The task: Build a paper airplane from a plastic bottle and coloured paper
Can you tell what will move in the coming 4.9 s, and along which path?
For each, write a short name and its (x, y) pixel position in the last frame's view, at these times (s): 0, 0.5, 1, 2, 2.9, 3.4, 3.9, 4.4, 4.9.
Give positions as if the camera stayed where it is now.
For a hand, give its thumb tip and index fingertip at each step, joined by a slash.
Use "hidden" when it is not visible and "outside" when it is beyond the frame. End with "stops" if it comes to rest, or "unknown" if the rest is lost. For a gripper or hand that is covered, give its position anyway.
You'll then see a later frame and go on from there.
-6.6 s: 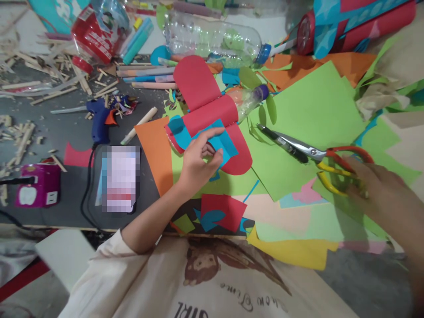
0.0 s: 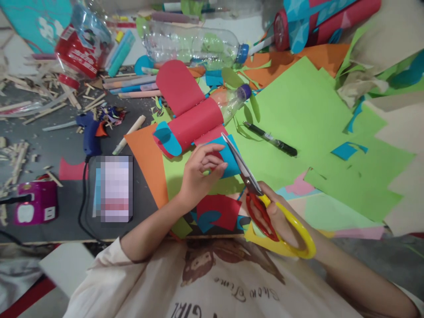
red and yellow handled scissors: hidden (324, 147) (332, 139) stops
bottle airplane with red paper wings: (197, 123) (197, 123) (197, 123) (213, 127) (216, 128) (216, 128) (218, 122) stops
blue paper strip: hidden (236, 152) (236, 152) (309, 128) (255, 126) (261, 112) stops
blue paper piece with curved edge: (224, 158) (211, 168) (193, 187) stops
dark blue hot glue gun: (91, 131) (91, 131) (91, 131) (91, 131) (90, 127) (83, 120) (122, 127) (183, 137) (189, 137)
left hand: (229, 164)/(221, 152) (207, 167)/(215, 164) (173, 161)/(162, 155) (188, 142)/(172, 118) (120, 132)/(91, 118) (113, 127)/(85, 130) unknown

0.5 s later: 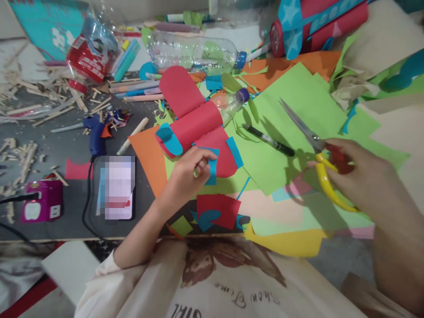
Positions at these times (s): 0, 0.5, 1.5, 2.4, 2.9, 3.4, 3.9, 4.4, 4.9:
red and yellow handled scissors: (319, 148) (328, 140) stops
bottle airplane with red paper wings: (197, 124) (197, 124) (213, 128) (216, 130) (215, 129) (217, 124) stops
blue paper strip: (235, 152) (235, 152) (302, 129) (253, 128) (258, 114) stops
blue paper piece with curved edge: (211, 167) (193, 186) stops
dark blue hot glue gun: (97, 133) (97, 133) (97, 133) (97, 129) (91, 122) (128, 128) (183, 137) (189, 137) (187, 138)
left hand: (207, 167)/(215, 164) (175, 161)/(165, 155) (189, 143)/(174, 121) (124, 133)/(98, 121) (118, 129)/(92, 132) unknown
right hand: (305, 163)/(314, 151) (325, 145)/(327, 135) (286, 137)/(294, 140) (252, 144)/(241, 136) (243, 141)/(246, 121) (245, 142)/(246, 123) stops

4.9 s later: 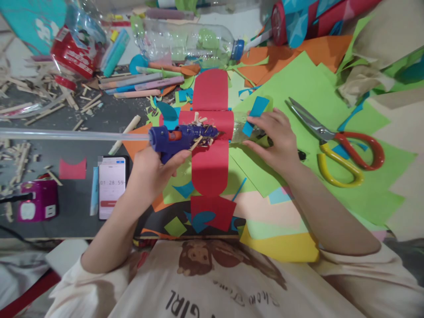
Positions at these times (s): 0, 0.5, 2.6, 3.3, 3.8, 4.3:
blue paper strip: (255, 115) (255, 115) (256, 116) (281, 108) (216, 108) (207, 132)
dark blue hot glue gun: (174, 140) (163, 141) (89, 131) (84, 133) stops
left hand: (187, 152)/(175, 164) (176, 150)/(164, 168) (89, 128)/(70, 140) (177, 137)/(186, 135) (183, 135)/(189, 132) (184, 141)/(188, 135)
right hand: (242, 143)/(241, 121) (242, 143)/(240, 122) (241, 142)/(240, 123) (275, 124)/(275, 116) (218, 102)/(215, 107) (203, 127)/(201, 135)

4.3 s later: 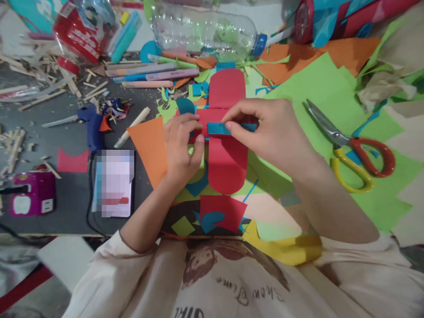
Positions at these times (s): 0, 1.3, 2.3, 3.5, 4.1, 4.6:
bottle airplane with red paper wings: (225, 123) (226, 122) (226, 123) (227, 121) (227, 121) (227, 114)
left hand: (201, 137)/(204, 130) (210, 145)/(212, 132) (217, 151)/(222, 132) (212, 148)/(221, 133) (202, 143)/(210, 132) (162, 126)/(167, 129)
right hand: (224, 122)/(220, 131) (242, 120)/(235, 125) (232, 162)/(223, 129) (245, 153)/(231, 130) (256, 145)/(251, 122) (254, 131)/(254, 105)

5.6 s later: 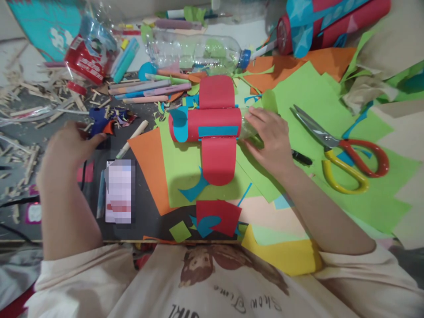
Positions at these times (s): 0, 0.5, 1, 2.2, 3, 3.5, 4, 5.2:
bottle airplane with red paper wings: (217, 123) (216, 123) (216, 124) (216, 124) (216, 127) (216, 129) (218, 132) (218, 128)
white marker pen: (134, 138) (134, 136) (76, 109) (263, 164) (264, 161) (258, 160) (257, 160) (257, 163)
left hand: (101, 137)/(85, 128) (130, 149)/(128, 146) (85, 135)/(93, 134) (150, 149)/(154, 137) (203, 162)/(207, 148) (201, 161)/(208, 149) (203, 162)/(209, 150) (217, 172)/(214, 146)
right hand: (244, 137)/(239, 116) (244, 140)/(243, 118) (247, 151)/(239, 154) (250, 159)/(244, 168) (250, 154)/(247, 167) (254, 153)/(232, 151) (249, 152)/(229, 151) (249, 161)/(233, 159)

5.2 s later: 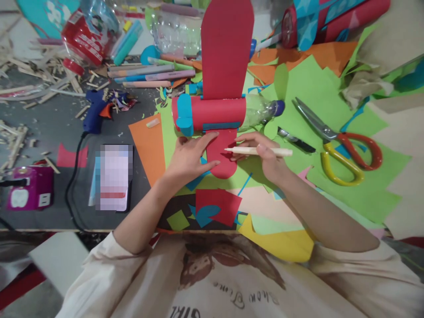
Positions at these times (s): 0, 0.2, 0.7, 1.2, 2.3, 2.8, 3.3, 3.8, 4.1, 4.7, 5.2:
white marker pen: (259, 151) (259, 152) (254, 146) (243, 147) (237, 152) (243, 150) (251, 149) (262, 144) (263, 143) (272, 147) (264, 151)
left hand: (217, 161)/(215, 136) (215, 159)/(214, 134) (215, 161)/(214, 134) (213, 159)/(213, 135) stops
right hand: (253, 143)/(235, 145) (253, 144)/(235, 145) (236, 142)/(231, 144) (223, 149)/(221, 149) (219, 153)/(216, 156) (225, 150)/(225, 155) (231, 150)/(233, 154) (240, 145)/(243, 151) (240, 144)/(245, 150) (249, 139)/(250, 149) (244, 146)/(244, 151)

